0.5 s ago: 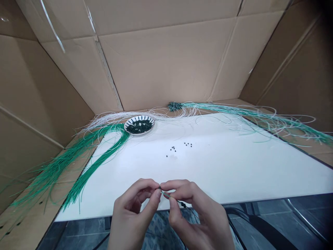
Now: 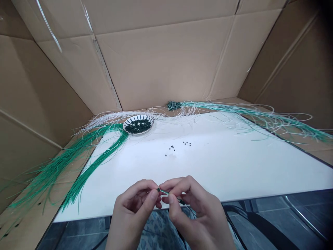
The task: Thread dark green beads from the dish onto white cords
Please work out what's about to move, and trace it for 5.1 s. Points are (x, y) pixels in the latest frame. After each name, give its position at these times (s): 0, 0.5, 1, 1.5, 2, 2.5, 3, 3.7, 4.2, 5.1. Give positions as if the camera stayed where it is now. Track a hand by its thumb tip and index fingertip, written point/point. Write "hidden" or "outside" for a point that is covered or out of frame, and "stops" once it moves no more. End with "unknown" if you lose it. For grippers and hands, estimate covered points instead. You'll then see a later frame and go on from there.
white and green cord pair: (169, 194) (174, 185) (173, 194) (172, 196) (172, 200) (173, 201) (172, 202) (171, 204) (174, 207) (177, 206)
dark green bead: (159, 190) (162, 184) (163, 190) (163, 193) (165, 197) (166, 199) (165, 202) (165, 202) (167, 205) (170, 205)
left hand: (163, 186)/(159, 193) (165, 183)/(162, 183) (170, 190)/(163, 189) (166, 192)/(164, 191) (163, 197)/(171, 196) (169, 200)/(167, 197) (166, 202)/(161, 199) (165, 202)/(166, 202) (164, 204)/(171, 205) (165, 210)/(174, 208)
right hand: (170, 196)/(171, 204) (171, 186)/(174, 193) (173, 198)/(177, 205) (174, 200)/(176, 208) (174, 204)/(178, 212) (170, 203)/(174, 210) (168, 210)/(178, 212) (171, 210)/(178, 215) (180, 214)/(182, 219) (180, 216)/(191, 216)

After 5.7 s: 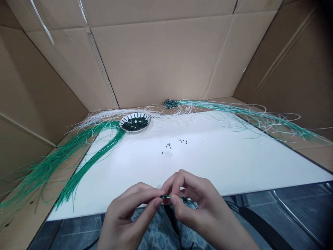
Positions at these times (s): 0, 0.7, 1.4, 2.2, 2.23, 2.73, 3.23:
white and green cord pair: (171, 197) (172, 201) (172, 203) (177, 200) (178, 199) (175, 184) (193, 185)
dark green bead: (163, 197) (164, 199) (163, 200) (163, 199) (162, 199) (167, 183) hidden
left hand: (161, 200)/(171, 192) (159, 200)/(170, 194) (160, 200)/(166, 196) (162, 199)/(158, 191) (163, 198)/(159, 193) (159, 184)/(166, 185) (169, 220)/(179, 223)
right hand: (168, 200)/(175, 204) (169, 206)/(178, 207) (171, 208)/(180, 209) (166, 201)/(170, 207) (165, 199)/(168, 206) (168, 184)/(167, 187) (192, 184)/(193, 192)

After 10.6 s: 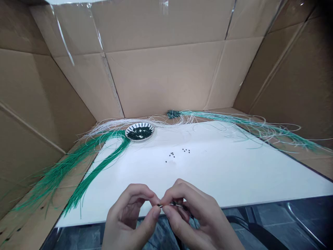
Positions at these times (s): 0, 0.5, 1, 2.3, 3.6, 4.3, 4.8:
white and green cord pair: (172, 205) (171, 202) (169, 203) (171, 194) (197, 176) (190, 185) (176, 198)
dark green bead: (166, 162) (166, 162) (166, 162) (166, 162) hidden (171, 182) (160, 193)
left hand: (165, 202)/(153, 199) (164, 199)/(154, 195) (163, 199)/(152, 199) (159, 189)/(162, 200) (174, 153)/(171, 156) (175, 178)/(172, 181) (161, 190)/(158, 192)
right hand: (166, 208)/(161, 213) (168, 199)/(161, 212) (167, 201)/(157, 210) (172, 197)/(171, 195) (192, 169)/(183, 176) (183, 179)/(177, 187) (168, 198)/(168, 205)

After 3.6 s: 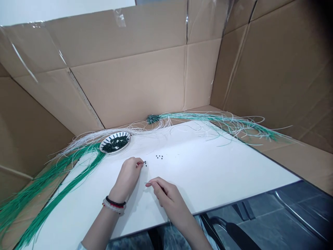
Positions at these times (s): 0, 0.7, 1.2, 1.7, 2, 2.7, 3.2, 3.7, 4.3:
white and green cord pair: (158, 187) (142, 201) (117, 222) (105, 229) (104, 231) (106, 234) (106, 236) (105, 233) (108, 231)
dark green bead: hidden (127, 199) (96, 220) (90, 227) (89, 230) (94, 230) (91, 232) (94, 231) (104, 228)
left hand: (146, 162)/(144, 165) (127, 196)/(129, 198) (87, 220)/(96, 218) (81, 228)/(89, 225) (82, 228)/(87, 227) (89, 232)/(92, 232) (88, 231)/(91, 229) (90, 231)/(96, 232) (83, 226)/(92, 210)
right hand: (151, 181)/(144, 189) (132, 196)/(131, 204) (110, 223)/(106, 232) (107, 228)/(100, 237) (103, 227)/(98, 239) (104, 229)/(92, 246) (108, 232)/(97, 247) (96, 229)/(92, 245) (100, 228)/(95, 236)

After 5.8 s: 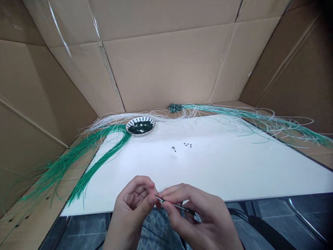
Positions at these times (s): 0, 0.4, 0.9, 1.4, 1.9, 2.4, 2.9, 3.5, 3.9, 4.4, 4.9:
white and green cord pair: (175, 206) (176, 203) (177, 205) (177, 208) (178, 206) (176, 202) (177, 202) (176, 196) (179, 199) stops
dark green bead: (157, 197) (157, 198) (159, 199) (160, 201) (161, 201) (162, 198) (162, 202) (163, 200) (164, 199) (164, 199) (165, 197)
left hand: (159, 192)/(153, 188) (159, 202)/(155, 195) (160, 198)/(160, 204) (164, 199)/(160, 202) (164, 199)/(163, 202) (169, 197)/(163, 198) (162, 201)/(165, 208) (169, 193)/(163, 199) (173, 199)/(164, 199) (171, 198)/(166, 200) (169, 194)/(166, 197)
right hand: (164, 203)/(162, 210) (166, 201)/(165, 210) (167, 204)/(165, 214) (168, 208)/(166, 215) (167, 205)/(163, 210) (163, 201)/(160, 201) (162, 202)/(161, 208) (168, 199)/(167, 203) (174, 200)/(172, 204) (174, 201)/(171, 205) (166, 198)/(162, 199)

